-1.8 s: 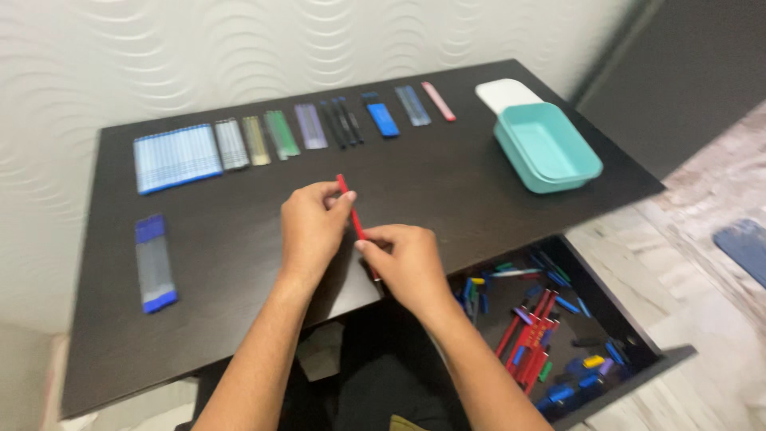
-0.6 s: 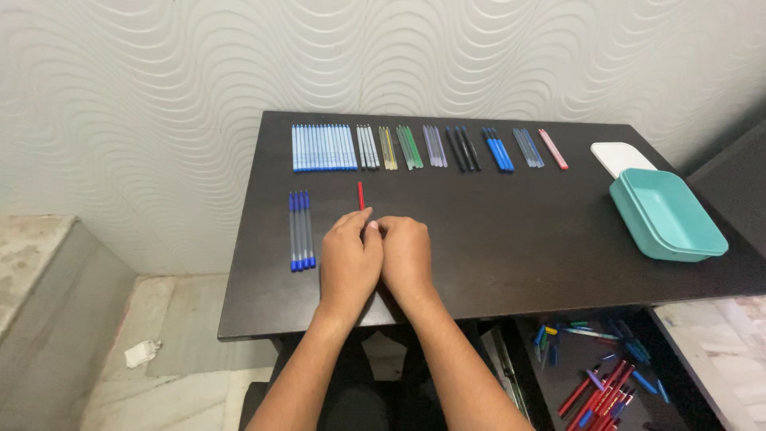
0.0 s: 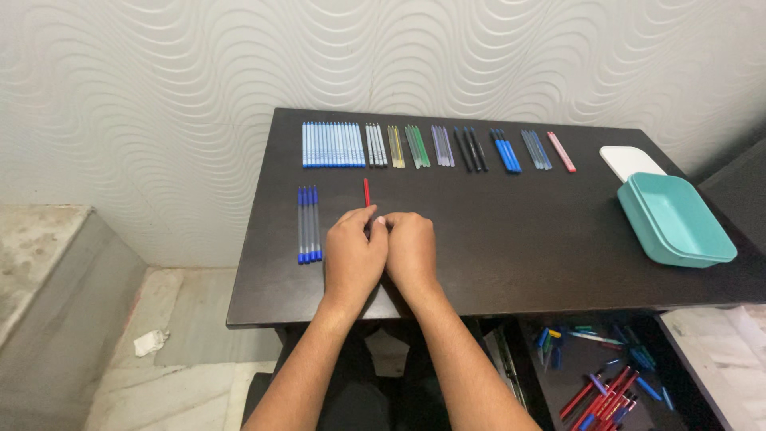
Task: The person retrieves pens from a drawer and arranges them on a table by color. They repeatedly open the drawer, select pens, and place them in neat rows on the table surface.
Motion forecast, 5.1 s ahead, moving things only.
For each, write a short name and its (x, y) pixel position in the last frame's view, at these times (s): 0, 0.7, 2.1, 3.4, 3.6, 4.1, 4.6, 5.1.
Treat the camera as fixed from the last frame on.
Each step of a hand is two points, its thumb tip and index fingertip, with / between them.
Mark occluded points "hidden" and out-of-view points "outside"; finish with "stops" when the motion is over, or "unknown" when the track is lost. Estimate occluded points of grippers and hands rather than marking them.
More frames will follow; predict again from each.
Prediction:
red pencil with black end: hidden hidden hidden hidden (635, 396) (640, 399) (722, 350) (584, 237)
left hand: (378, 219)/(374, 207) (377, 222)/(377, 206) (660, 358)/(657, 355) (585, 403)/(582, 404) (600, 404)/(594, 397) (624, 399)/(618, 369) (692, 360)/(699, 351) (569, 261)/(574, 254)
right hand: (382, 221)/(377, 230) (378, 221)/(378, 223) (659, 340)/(645, 343) (610, 407)/(601, 390) (612, 412)/(605, 391) (634, 395)/(634, 402) (702, 351)/(697, 342) (569, 245)/(564, 233)

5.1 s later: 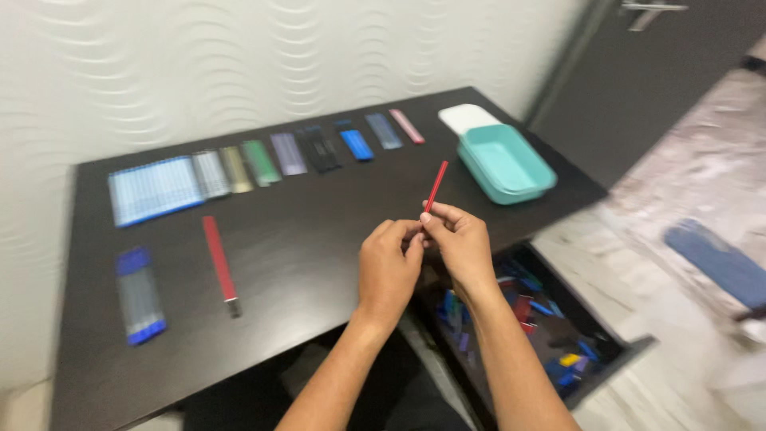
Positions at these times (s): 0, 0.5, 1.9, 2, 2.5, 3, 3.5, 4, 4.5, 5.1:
red pencil with black end: (429, 206) (269, 212) (229, 235) (229, 235) (229, 235) (230, 239) (242, 260) stops
left hand: (419, 234)/(422, 226) (248, 243)/(250, 237) (209, 259)/(219, 247) (211, 258)/(220, 250) (211, 259)/(218, 249) (209, 257)/(212, 245) (229, 251)/(221, 234) (381, 216)/(380, 204) (532, 243)/(536, 238) (528, 325)/(530, 321)
right hand: (424, 216)/(421, 204) (260, 222)/(258, 213) (226, 247)/(229, 241) (225, 245)/(227, 240) (224, 247)/(227, 241) (224, 246)/(232, 242) (265, 234)/(265, 233) (398, 208)/(395, 208) (538, 241)/(532, 237) (534, 321)/(533, 316)

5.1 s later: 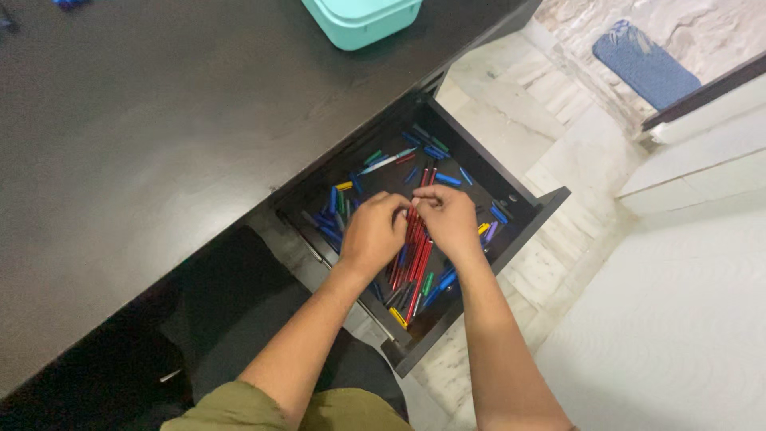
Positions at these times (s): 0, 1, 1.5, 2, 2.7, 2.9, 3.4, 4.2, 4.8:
red pencil with black end: hidden (405, 221) (404, 225) (399, 220) (441, 165) (436, 121) (78, 15) outside outside
left hand: (403, 212)/(406, 206) (393, 245)/(393, 245) (393, 259)/(387, 252) (400, 226)/(389, 227) (402, 192)/(413, 167) (398, 166)/(408, 117) (53, 141)/(11, 47) outside outside
right hand: (416, 200)/(416, 193) (409, 232)/(415, 234) (406, 233)/(412, 233) (408, 221)/(401, 201) (418, 176)/(412, 192) (418, 136)/(422, 117) (97, 65)/(105, 70) outside outside

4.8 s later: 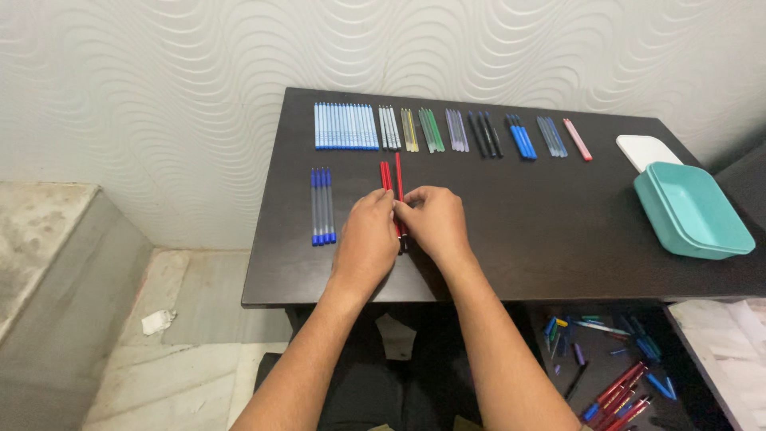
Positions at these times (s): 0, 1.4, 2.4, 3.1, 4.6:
red pencil with black end: (400, 199) (398, 206) (397, 205) (401, 167) hidden
left hand: (389, 212)/(392, 192) (391, 213)/(393, 201) (387, 211)/(390, 193) (427, 199)/(426, 174) (632, 392)/(645, 386)
right hand: (395, 201)/(407, 200) (399, 203)/(401, 201) (399, 201)/(401, 199) (437, 196)/(432, 197) (630, 396)/(633, 395)

